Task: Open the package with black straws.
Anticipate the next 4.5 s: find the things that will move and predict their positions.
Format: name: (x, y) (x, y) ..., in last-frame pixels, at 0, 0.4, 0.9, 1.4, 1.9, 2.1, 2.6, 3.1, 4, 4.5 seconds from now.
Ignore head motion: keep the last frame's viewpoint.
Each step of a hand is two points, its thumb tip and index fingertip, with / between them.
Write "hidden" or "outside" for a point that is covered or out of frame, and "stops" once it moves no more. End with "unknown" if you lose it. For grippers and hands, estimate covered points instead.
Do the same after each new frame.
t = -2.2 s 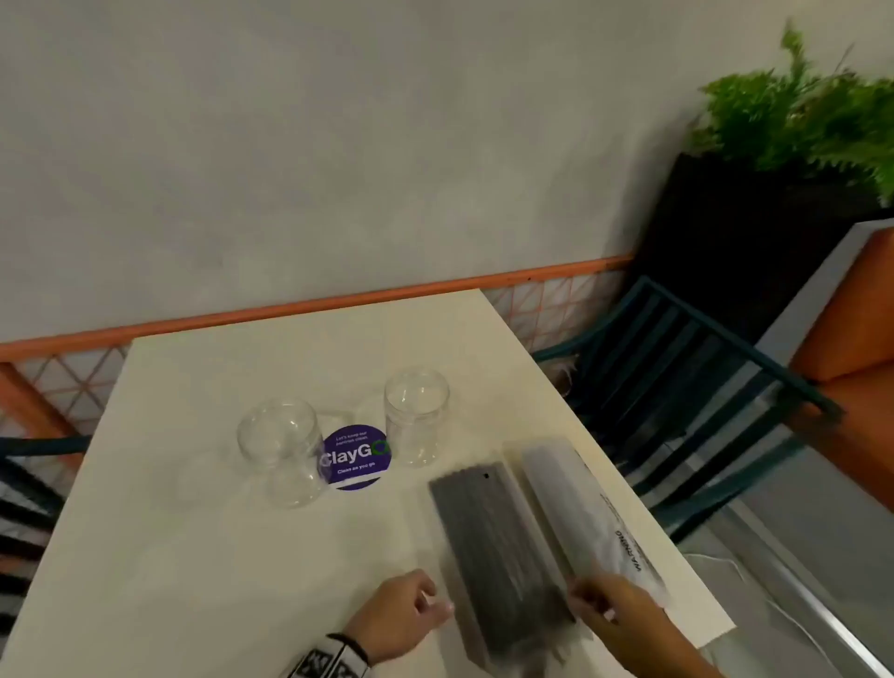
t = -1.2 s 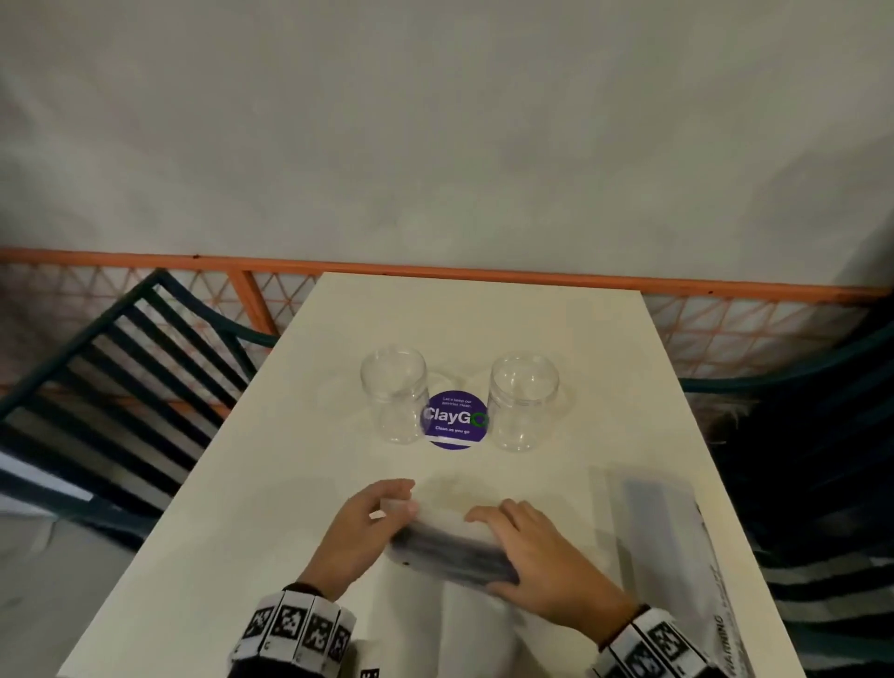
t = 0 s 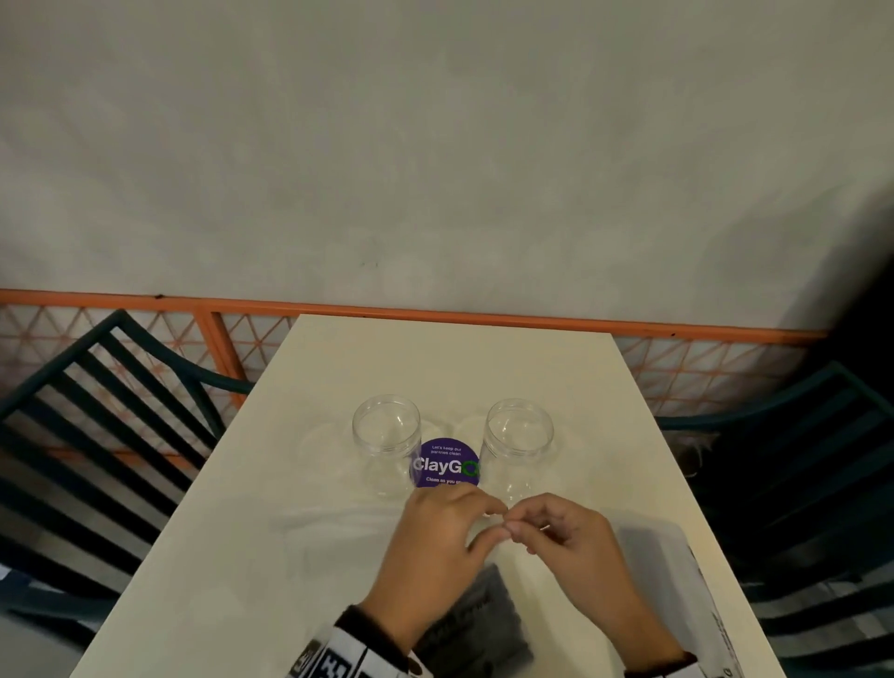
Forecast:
frosted plastic bag with black print: (447, 615) (456, 596) (455, 593) (463, 587) (454, 573) (446, 575) (441, 560) (443, 555) (448, 554) (450, 570)
bundle of black straws: (468, 629) (456, 648) (456, 643) (462, 642) (449, 623) (441, 623) (436, 597) (443, 615) (447, 579) (449, 623)
left hand: (519, 532)/(513, 515) (452, 524)/(444, 529) (382, 519)/(387, 505) (376, 515)/(377, 511) (412, 530)/(413, 502) (356, 552)/(354, 527) (377, 499)/(364, 489) (376, 500)/(390, 513) (367, 547)/(365, 532) (367, 539)/(381, 555)
right hand: (507, 529)/(503, 525) (542, 516)/(541, 523) (560, 519)/(559, 521) (570, 521)/(574, 527) (542, 509)/(534, 507) (527, 505)/(540, 492) (532, 507)/(524, 490) (507, 512)/(486, 518) (544, 508)/(533, 490) (521, 530)/(518, 516)

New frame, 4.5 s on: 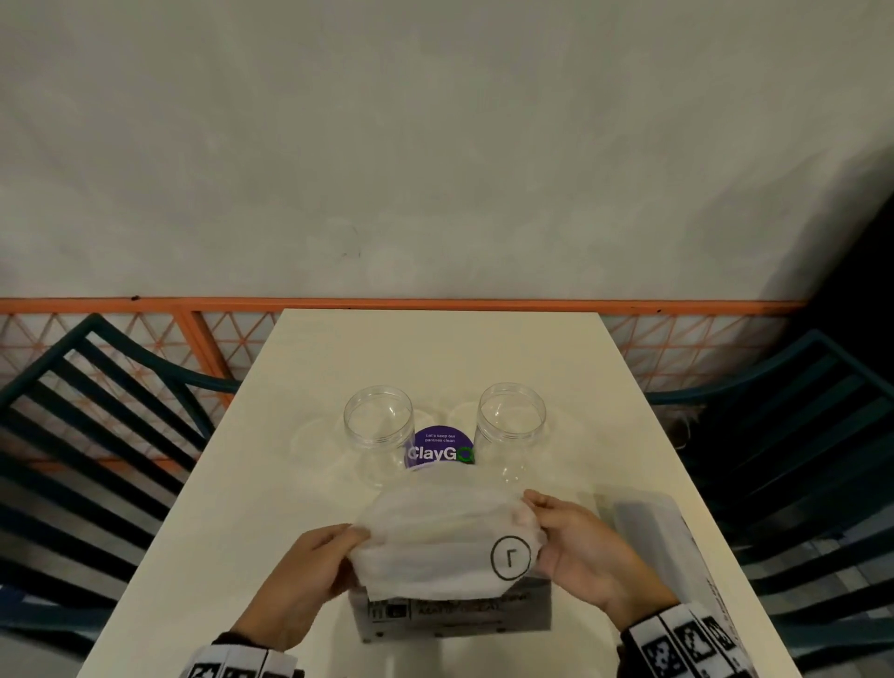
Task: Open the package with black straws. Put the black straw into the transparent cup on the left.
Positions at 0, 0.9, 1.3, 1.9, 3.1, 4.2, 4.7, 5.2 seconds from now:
frosted plastic bag with black print: (450, 556) (443, 556) (419, 565) (439, 553) (443, 583) (420, 590) (435, 552) (439, 556)
bundle of black straws: (451, 608) (443, 582) (426, 537) (439, 562) (447, 564) (434, 562) (442, 551) (444, 555)
left hand: (365, 532)/(380, 546) (364, 538)/(350, 549) (340, 533)/(354, 549) (374, 539)/(374, 547) (396, 544)/(406, 543) (398, 537)/(419, 526) (341, 566)/(337, 498) (341, 519)/(344, 534)
right hand: (518, 512)/(515, 499) (534, 501)/(549, 502) (492, 519)/(476, 525) (513, 550)/(529, 529) (486, 591)/(473, 522) (414, 560)/(397, 539) (447, 506)/(431, 512) (458, 526)/(445, 511)

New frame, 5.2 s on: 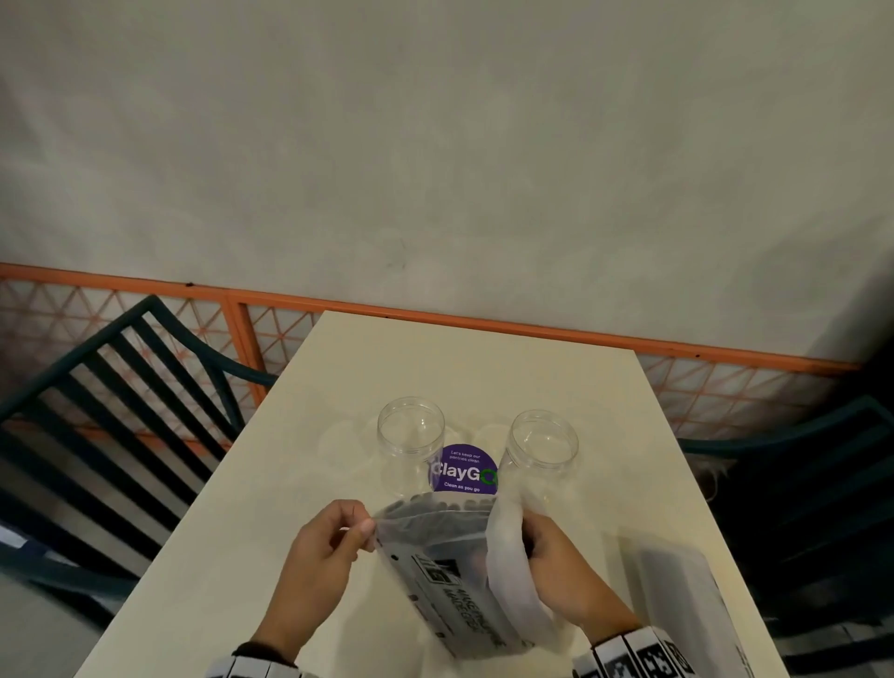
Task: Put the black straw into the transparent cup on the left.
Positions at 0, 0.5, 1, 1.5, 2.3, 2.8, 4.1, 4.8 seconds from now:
frosted plastic bag with black print: (464, 576) (465, 569) (471, 575) (457, 572) (450, 572) (443, 580) (428, 586) (465, 571)
bundle of black straws: (468, 576) (486, 565) (492, 568) (490, 559) (491, 553) (483, 549) (473, 549) (470, 500)
left hand: (371, 524)/(373, 539) (382, 539)/(385, 510) (412, 551)/(420, 539) (422, 548)/(415, 519) (424, 543)/(420, 548) (424, 561)/(416, 557) (401, 548)/(390, 536) (420, 550)/(425, 525)
right hand: (485, 549)/(473, 531) (490, 548)/(494, 510) (489, 557)/(493, 537) (468, 553)/(476, 526) (467, 558)/(477, 504) (454, 570)/(476, 503) (466, 620)/(456, 551) (497, 551)/(512, 544)

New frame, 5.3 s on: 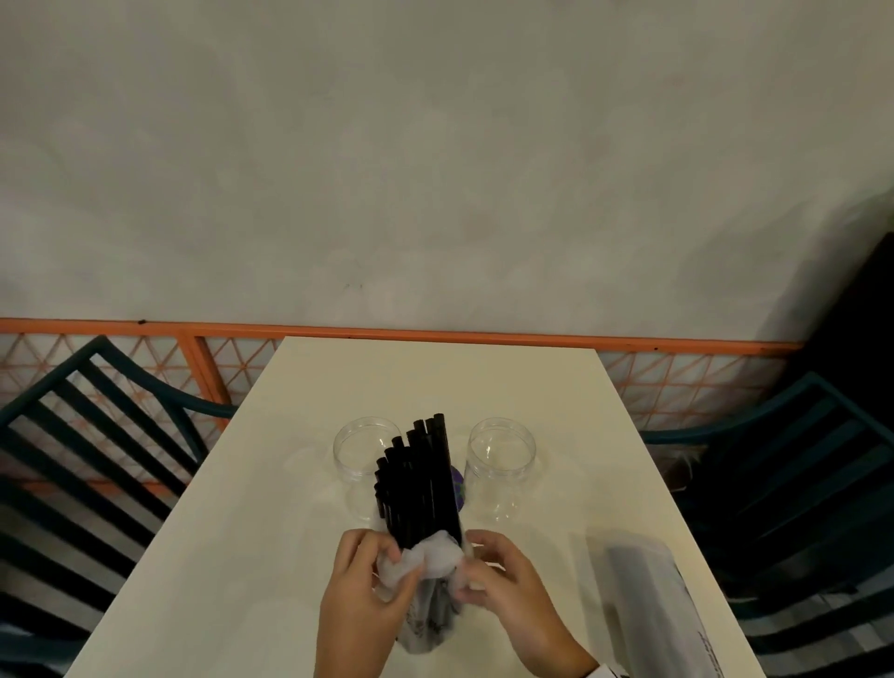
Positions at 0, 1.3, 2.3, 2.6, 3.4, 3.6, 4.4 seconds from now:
frosted plastic bag with black print: (426, 590) (446, 629) (405, 321) (386, 329) (353, 368) (363, 374) (321, 364)
bundle of black straws: (422, 510) (445, 536) (388, 379) (385, 396) (368, 414) (367, 430) (372, 450)
left hand: (418, 582)/(404, 563) (486, 523)/(451, 465) (403, 434)/(340, 385) (396, 442)/(350, 416) (378, 450)/(330, 406) (355, 443)/(338, 405) (320, 393)/(300, 407)
right hand: (455, 573)/(458, 544) (456, 602)/(458, 588) (405, 358)/(398, 349) (383, 376)/(378, 373) (376, 434)/(353, 427) (391, 450)/(358, 422) (394, 397)/(387, 384)

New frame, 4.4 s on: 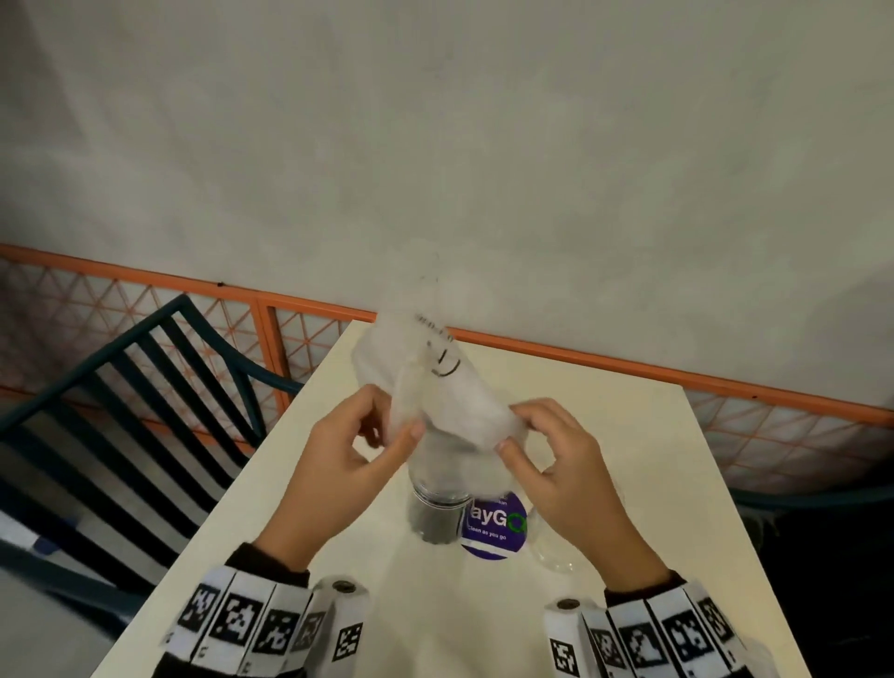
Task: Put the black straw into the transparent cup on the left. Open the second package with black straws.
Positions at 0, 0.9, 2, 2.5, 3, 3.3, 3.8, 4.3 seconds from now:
frosted plastic bag with black print: (433, 398) outside (306, 664) (313, 665) (316, 676) outside outside outside
left hand: (422, 428)/(395, 436) outside outside outside/(293, 676) outside/(287, 659) outside/(356, 646) outside outside
right hand: (500, 442)/(490, 421) outside outside outside outside outside outside outside

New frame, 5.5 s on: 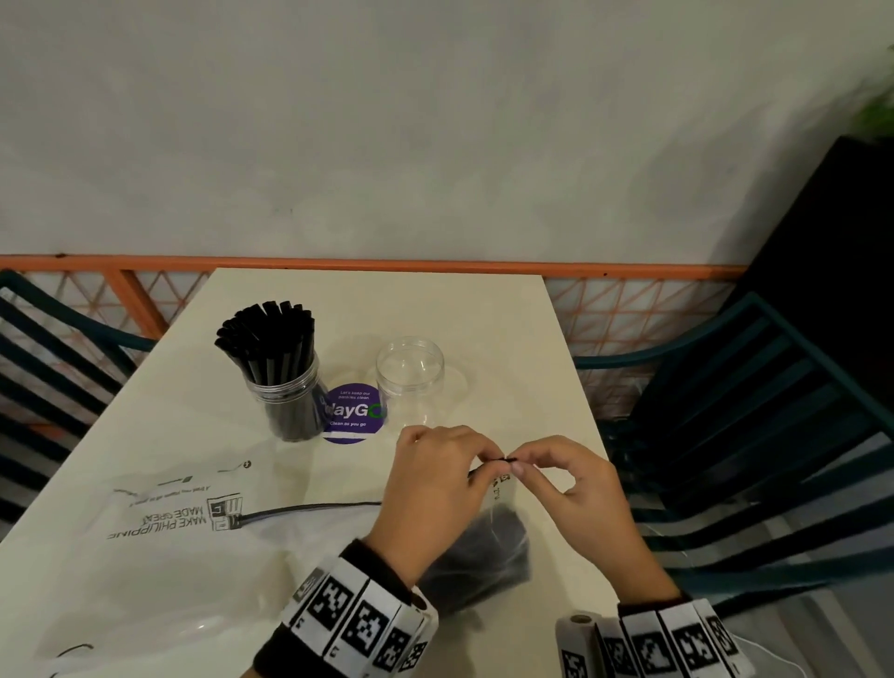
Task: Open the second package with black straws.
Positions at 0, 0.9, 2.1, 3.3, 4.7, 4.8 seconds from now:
black-zippered frosted bag of black straws: (454, 552) (466, 551) (454, 531) (442, 514) (447, 505) (451, 504)
left hand: (517, 459)/(506, 456) (360, 449)/(363, 444) (343, 437)/(325, 414) (352, 457)/(360, 467) (380, 472)/(366, 464) (381, 467)/(379, 468)
right hand: (511, 464)/(508, 461) (551, 442)/(561, 444) (555, 424)/(560, 420) (530, 444)/(525, 441) (543, 431)/(529, 439) (534, 432)/(553, 421)

